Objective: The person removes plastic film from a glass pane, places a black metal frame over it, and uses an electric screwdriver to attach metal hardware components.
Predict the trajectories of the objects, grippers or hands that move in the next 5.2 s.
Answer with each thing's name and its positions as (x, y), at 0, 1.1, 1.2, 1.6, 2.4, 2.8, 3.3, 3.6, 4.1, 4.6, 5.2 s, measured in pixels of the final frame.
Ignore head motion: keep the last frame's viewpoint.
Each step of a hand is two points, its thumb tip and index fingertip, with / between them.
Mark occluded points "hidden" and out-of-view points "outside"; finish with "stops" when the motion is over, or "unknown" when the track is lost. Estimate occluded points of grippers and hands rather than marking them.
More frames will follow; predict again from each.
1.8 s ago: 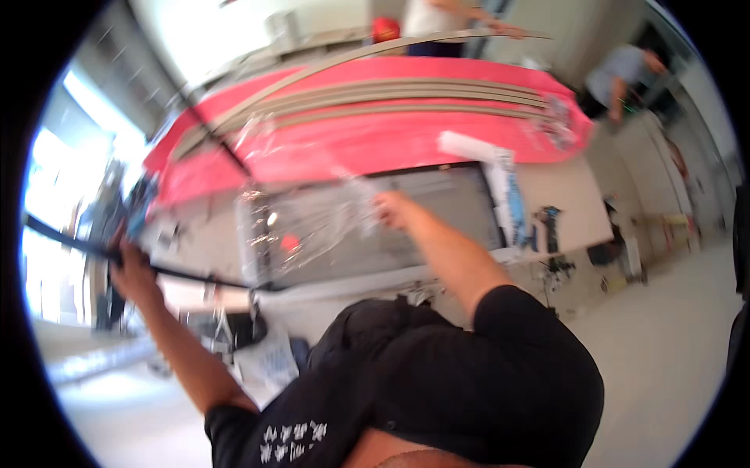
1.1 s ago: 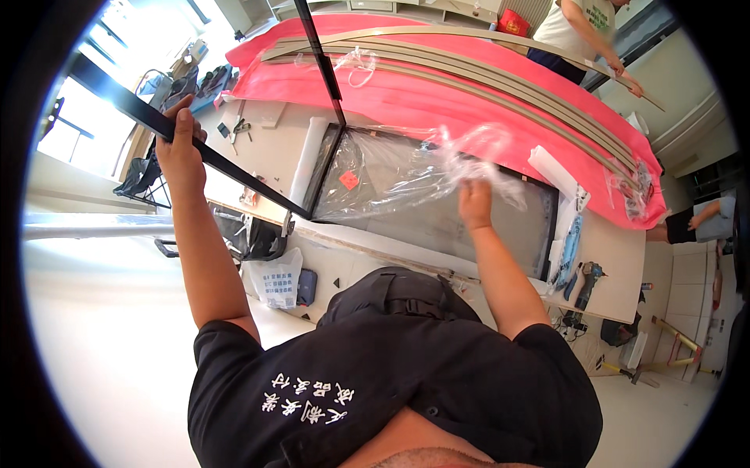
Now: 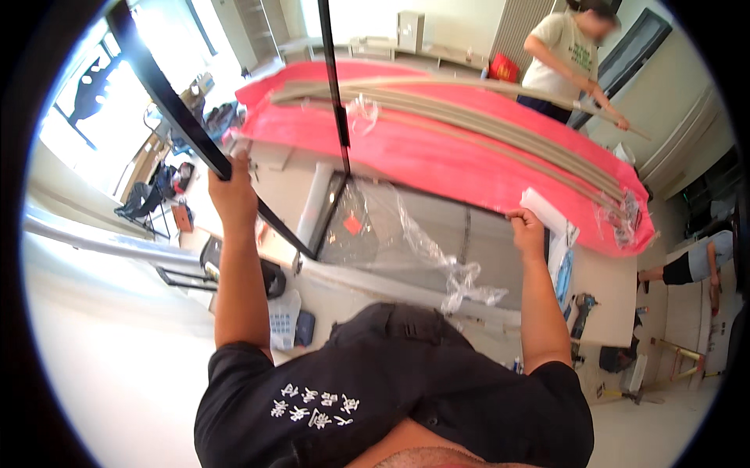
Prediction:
black-framed glass door panel: (252, 88) (281, 53) (295, 68) (345, 88) (660, 314) (626, 409) outside (541, 464) (513, 452) (460, 427) (417, 412)
left hand: (240, 153)/(236, 169) (284, 194)/(276, 203) (266, 188)/(258, 194) (253, 205)/(271, 189) (541, 136)/(544, 170) (619, 221)/(600, 254) (635, 341)/(626, 350) (524, 315)/(519, 318) (431, 287)/(427, 290) (422, 276)/(417, 279) (409, 248)/(403, 251)

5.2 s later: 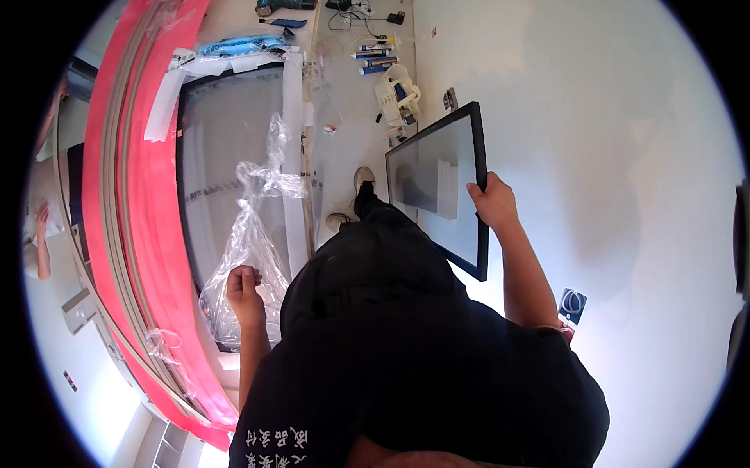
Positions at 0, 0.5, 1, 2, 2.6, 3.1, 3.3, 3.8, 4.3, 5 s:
black-framed glass door panel: (439, 187) (439, 195) (448, 193) (457, 194) (461, 193) (443, 192) (443, 192) hidden hidden hidden
clear plastic film: (252, 234) (252, 234) (252, 234) (252, 234) (252, 234) (252, 234) (252, 234) (256, 255) (226, 262) (243, 222)
left hand: (246, 269)/(252, 272) (254, 271)/(258, 273) (258, 265)/(262, 268) (269, 264)/(273, 267) (267, 259)/(271, 262) (269, 283)/(274, 283) (278, 301)/(282, 300) (309, 323)/(313, 320) (285, 311)/(273, 323) (252, 281)/(246, 279)
right hand: (472, 186)/(483, 192) (471, 197)/(481, 202) (480, 200)/(489, 205) (505, 206)/(518, 184) (501, 199)/(516, 180) (415, 149)/(412, 126) (328, 162)/(306, 138) (266, 152)/(260, 146) (191, 163)/(183, 161) (222, 162)/(218, 155)

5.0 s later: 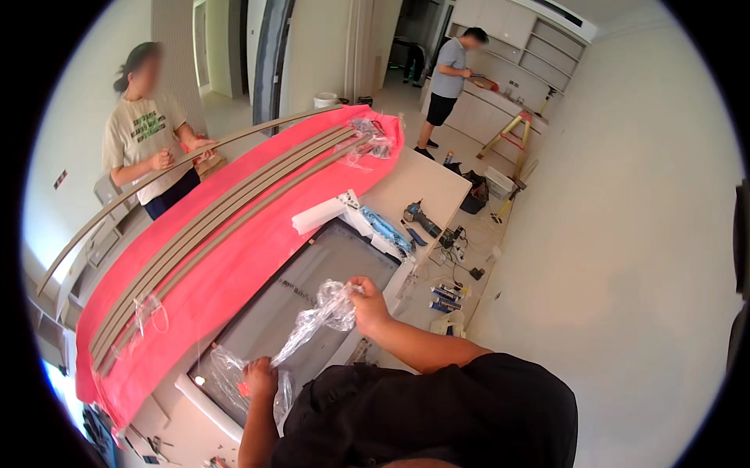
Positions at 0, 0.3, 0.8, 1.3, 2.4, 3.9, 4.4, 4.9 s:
clear plastic film: (302, 333) (313, 314) (279, 331) (320, 327) (347, 305) stops
left hand: (271, 370)/(268, 365) (246, 385)/(242, 381) (213, 342)/(224, 327) (320, 299)/(317, 290) (343, 324)/(321, 312) (371, 316)/(352, 278) (346, 308)/(345, 294) (346, 312)/(348, 301)
right hand: (345, 288)/(346, 282) (374, 263)/(376, 254) (341, 295)/(337, 293) (326, 287)/(314, 291) (360, 280)/(355, 275) (352, 306)/(338, 297) (354, 295)/(345, 300) (360, 291)/(344, 295)

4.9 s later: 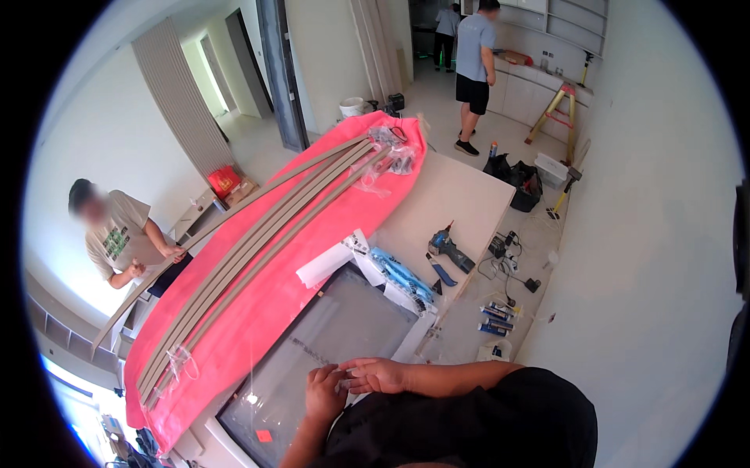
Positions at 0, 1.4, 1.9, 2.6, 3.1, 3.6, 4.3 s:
black-framed glass door panel with orange sticker: (314, 357) (314, 357) (314, 357) (314, 357) (314, 357) (328, 373) (332, 367)
clear plastic film: (347, 381) outside outside hidden hidden hidden hidden
white foam edge guard: (230, 442) (230, 442) (230, 442) (230, 442) (235, 458) (227, 457) (225, 460)
left hand: (343, 387)/(343, 377) outside outside (279, 465)/(266, 460) outside outside outside/(264, 467)
right hand: (354, 369)/(340, 369) (279, 431)/(280, 434) (279, 436)/(281, 439) (317, 429)/(316, 430) (319, 429)/(318, 430) (333, 422)/(336, 421) (358, 435)/(352, 424)

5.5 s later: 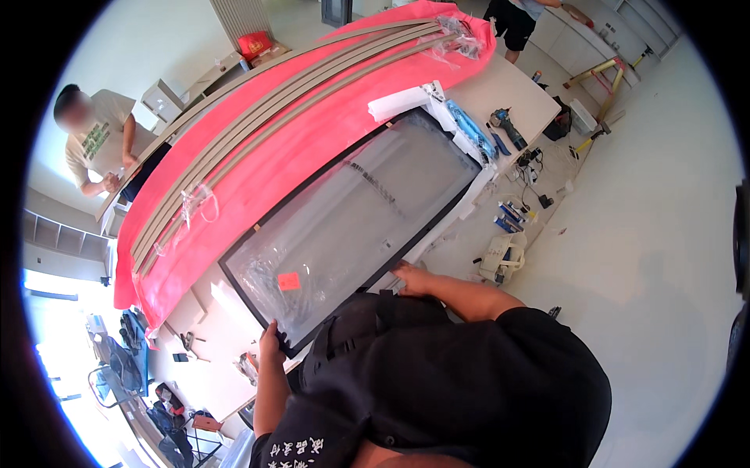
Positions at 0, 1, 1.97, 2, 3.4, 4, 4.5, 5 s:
black-framed glass door panel with orange sticker: (352, 222) (333, 219) (297, 209) (297, 208) (314, 190) (419, 215) (408, 241) (420, 215)
white foam edge guard with blue tape: (451, 115) (451, 115) (454, 100) (456, 98) (437, 105) stops
left hand: (272, 321)/(275, 329) (215, 320)/(221, 327) (187, 381)/(185, 384) (187, 382)/(185, 385) (145, 415)/(162, 397) (162, 390)/(174, 374) (165, 413)/(157, 355) (195, 339)/(206, 329)
right hand: (399, 295)/(387, 271) (457, 184)/(455, 191) (440, 187)/(439, 197) (441, 187)/(440, 197) (458, 167)/(441, 179) (459, 145)/(453, 141) (482, 126)/(461, 126) (485, 84)/(470, 88)

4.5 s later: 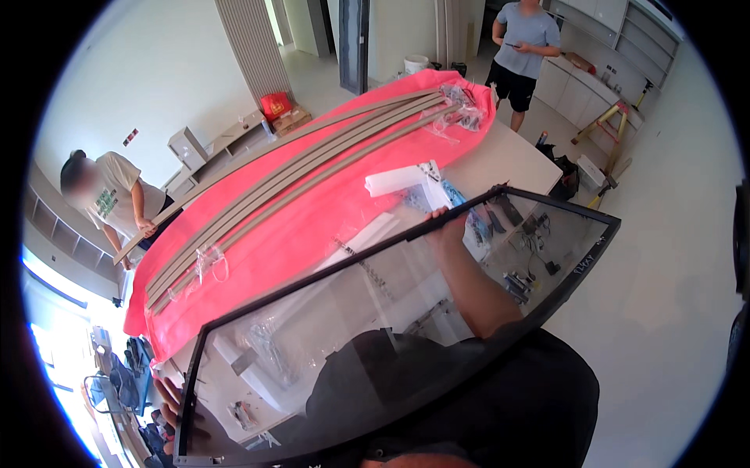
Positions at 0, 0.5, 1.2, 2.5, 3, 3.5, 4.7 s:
black-framed glass door panel with orange sticker: (393, 322) (411, 296) (409, 277) (362, 286) (362, 299) (354, 298) (348, 303)
left hand: (156, 427)/(158, 383) (192, 379)/(204, 373) (216, 389)/(217, 396) (271, 383)/(270, 391) (279, 380)/(278, 388) (275, 372)/(275, 380) (276, 379)/(275, 387)
right hand: (470, 208)/(448, 211) (469, 167)/(452, 174) (550, 203)/(513, 178) (457, 257)/(457, 246) (450, 268)/(450, 275) (454, 271)/(456, 283) (455, 269)/(455, 279)

